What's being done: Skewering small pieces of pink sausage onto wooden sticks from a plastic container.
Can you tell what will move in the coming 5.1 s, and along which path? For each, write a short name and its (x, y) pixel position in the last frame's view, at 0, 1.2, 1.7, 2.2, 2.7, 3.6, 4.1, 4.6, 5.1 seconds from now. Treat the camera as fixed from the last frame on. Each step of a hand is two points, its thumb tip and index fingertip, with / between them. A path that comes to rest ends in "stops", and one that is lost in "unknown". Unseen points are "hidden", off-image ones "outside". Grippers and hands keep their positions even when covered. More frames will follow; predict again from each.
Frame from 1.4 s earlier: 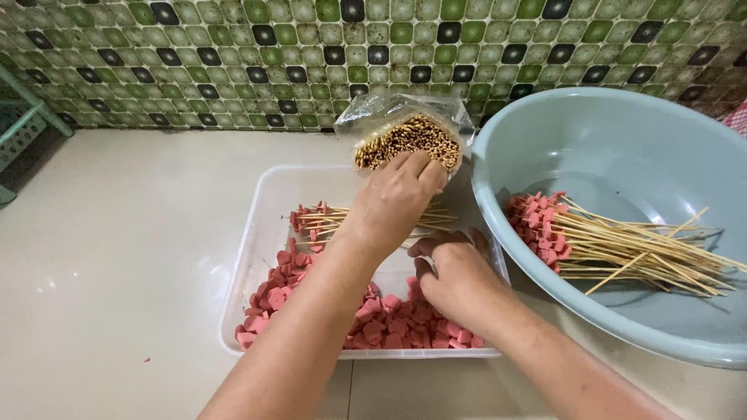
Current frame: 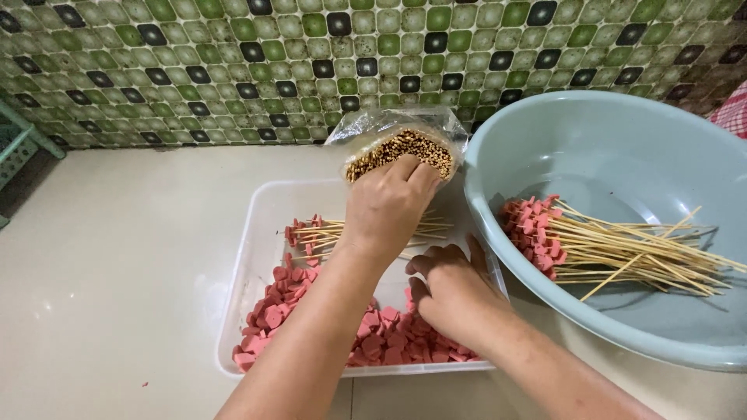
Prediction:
wooden skewer: hidden hidden hidden hidden hidden (368, 165) (347, 197) (387, 251) (382, 274)
left hand: (428, 173)/(421, 177) (432, 169)/(423, 173) (428, 169)/(421, 172) (429, 168)/(419, 168) (435, 183)/(424, 181) (285, 156)/(295, 150) (256, 187)/(262, 186) (289, 202)/(298, 201) (316, 206)/(317, 206)
right hand: (420, 289)/(415, 278) (422, 289)/(413, 278) (420, 286)/(414, 280) (404, 272)/(409, 261) (412, 273)/(410, 265) (412, 276)/(404, 270) (416, 275)/(405, 248) (401, 253)/(389, 245) (389, 278)/(377, 268)

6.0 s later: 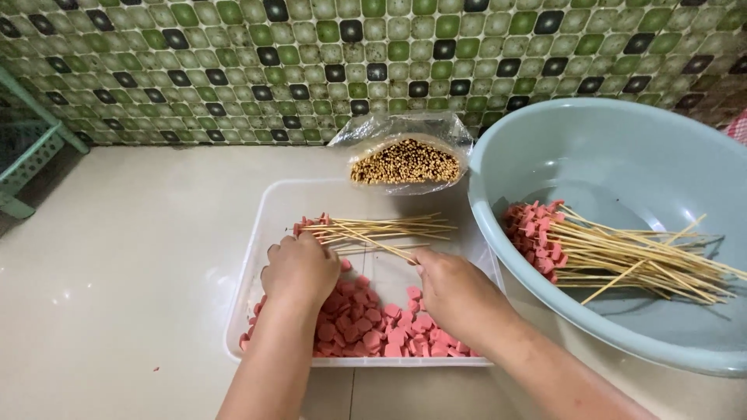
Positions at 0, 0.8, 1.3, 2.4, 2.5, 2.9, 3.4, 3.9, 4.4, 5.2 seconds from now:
left hand: (328, 252)/(309, 253) (336, 269)/(329, 267) (310, 271)/(308, 261) (319, 232)/(321, 228) (320, 229)/(322, 225) (313, 223)/(314, 219) (323, 233)/(326, 223) (332, 236)/(331, 227) (360, 253)/(364, 229) (365, 227)/(369, 236)
right hand: (430, 273)/(420, 274) (430, 273)/(418, 284) (427, 276)/(415, 284) (420, 274)/(401, 278) (419, 274)/(401, 277) (419, 271)/(399, 275) (420, 274)/(400, 277) (424, 272)/(406, 273) (426, 278)/(414, 282) (425, 276)/(415, 251)

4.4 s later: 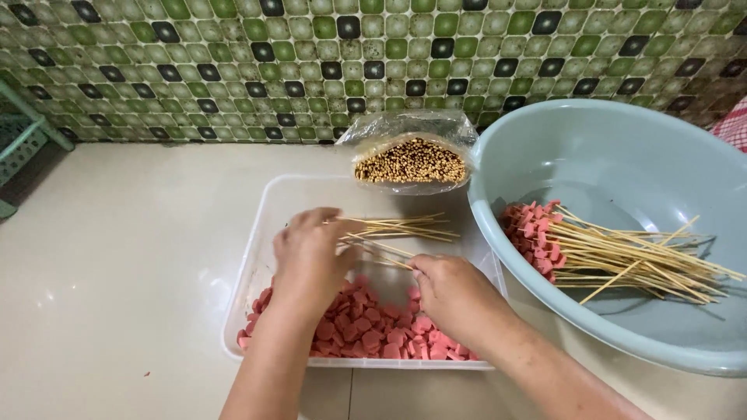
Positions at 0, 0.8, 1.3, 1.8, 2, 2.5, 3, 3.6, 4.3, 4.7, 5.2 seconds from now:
wooden skewer: hidden hidden hidden hidden hidden hidden hidden (420, 233) (418, 260) (424, 261) (427, 248)
left hand: (356, 253)/(360, 228) (361, 226)/(366, 235) (400, 216)/(398, 204) (397, 173)/(401, 176) (404, 178)/(401, 175) (399, 172)/(393, 178) (411, 186)/(409, 181) (437, 241)/(450, 223) (430, 270)/(430, 291) (405, 249)/(409, 275) (421, 299)/(405, 292)
right hand: (424, 278)/(411, 282) (423, 276)/(412, 250) (423, 281)/(418, 268) (407, 275)/(420, 285) (407, 274)/(420, 283) (406, 273)/(418, 283) (413, 269)/(402, 266) (437, 232)/(410, 216) (430, 236)/(407, 245) (421, 259)/(403, 246) (430, 266)/(416, 240)

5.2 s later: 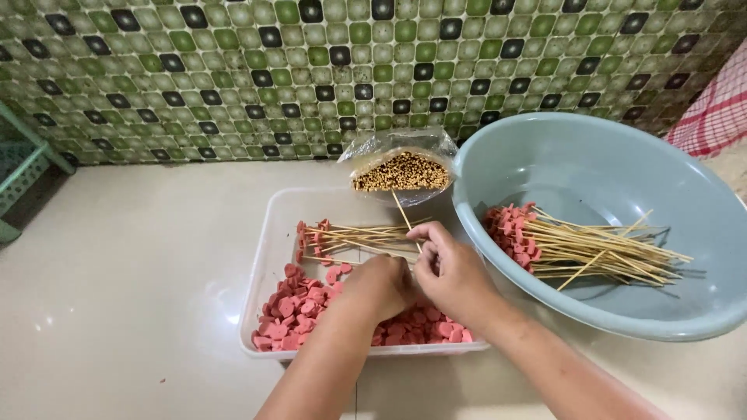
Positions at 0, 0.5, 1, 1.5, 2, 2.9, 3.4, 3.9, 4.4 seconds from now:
wooden skewer: (419, 246) (412, 260) (408, 265) (398, 261) (406, 266) (413, 262) (407, 255) (388, 257) (385, 255)
left hand: (416, 294)/(401, 290) (418, 300)/(408, 277) (401, 288)/(398, 281) (383, 272)/(389, 269) (388, 273)/(390, 270) (380, 275)/(387, 272) (371, 256)/(379, 260) (340, 232)/(337, 224) (328, 234)/(323, 222)
right hand: (423, 262)/(409, 240) (414, 273)/(405, 223) (411, 282)/(403, 230) (400, 277)/(398, 224) (408, 280)/(404, 229) (412, 271)/(391, 256) (417, 274)/(398, 234) (409, 268)/(385, 252) (412, 272)/(386, 258)

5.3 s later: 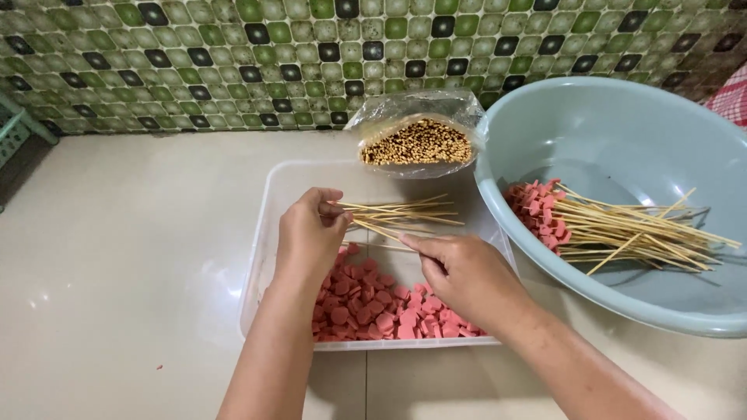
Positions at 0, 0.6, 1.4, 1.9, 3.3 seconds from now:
left hand: (346, 222)/(339, 200) (345, 215)/(341, 188) (381, 245)/(389, 244) (341, 208)/(345, 207) (388, 146)/(390, 151)
right hand: (430, 258)/(404, 248) (434, 259)/(404, 246) (432, 259)/(409, 242) (429, 258)/(412, 234) (433, 265)/(421, 252)

